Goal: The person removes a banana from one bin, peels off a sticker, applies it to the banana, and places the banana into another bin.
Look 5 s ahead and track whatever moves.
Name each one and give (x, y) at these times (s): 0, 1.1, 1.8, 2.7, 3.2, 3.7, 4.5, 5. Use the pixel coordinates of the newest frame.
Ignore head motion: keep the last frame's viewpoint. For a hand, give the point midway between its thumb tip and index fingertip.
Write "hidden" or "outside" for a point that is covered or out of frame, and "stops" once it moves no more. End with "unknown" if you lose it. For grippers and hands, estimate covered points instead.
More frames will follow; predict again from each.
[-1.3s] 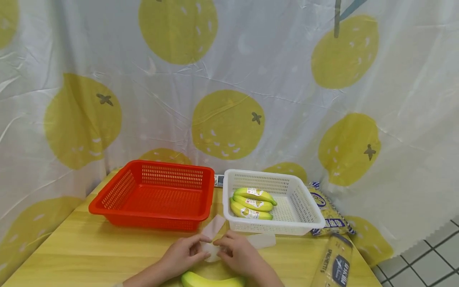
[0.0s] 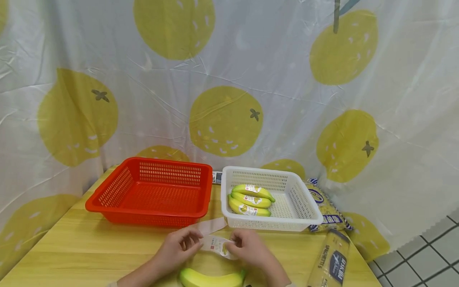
white printed sticker: (217, 246) (209, 250) stops
left hand: (197, 242) (200, 253) stops
right hand: (223, 248) (207, 252) (204, 256) (203, 257) (203, 257) (203, 254) (204, 252) (206, 250)

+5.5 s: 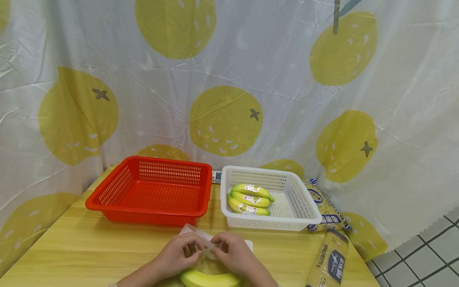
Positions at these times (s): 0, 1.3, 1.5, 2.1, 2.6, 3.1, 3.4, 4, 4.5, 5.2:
white printed sticker: (208, 250) (210, 247) (211, 247) (211, 246) (212, 245) (213, 246) (215, 245) (215, 253) (210, 273) (210, 283)
left hand: (197, 254) (196, 253) (196, 253) (195, 253) (192, 253) (193, 253) (195, 252) (197, 258) (196, 269) (195, 280)
right hand: (205, 249) (209, 246) (209, 245) (211, 243) (213, 242) (214, 238) (213, 237) (210, 252) (210, 267) (208, 280)

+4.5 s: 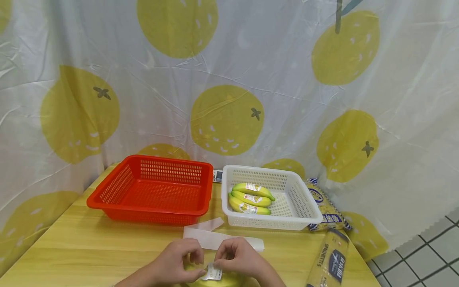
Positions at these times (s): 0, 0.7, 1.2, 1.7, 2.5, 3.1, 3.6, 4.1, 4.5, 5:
yellow banana: (212, 281) (212, 281) (211, 273) (210, 272) (209, 268) (213, 278) (246, 274) (256, 203) (249, 209) (246, 211)
white printed sticker: (212, 272) (212, 282) (210, 271) (208, 270) (208, 267) (217, 278) (249, 276) (258, 204) (250, 209) (249, 210)
left hand: (197, 268) (196, 279) (202, 269) (203, 271) (205, 269) (203, 258) (226, 214) stops
right hand: (211, 266) (209, 279) (208, 268) (206, 271) (204, 270) (217, 280) (248, 277) (260, 208) (251, 215) unknown

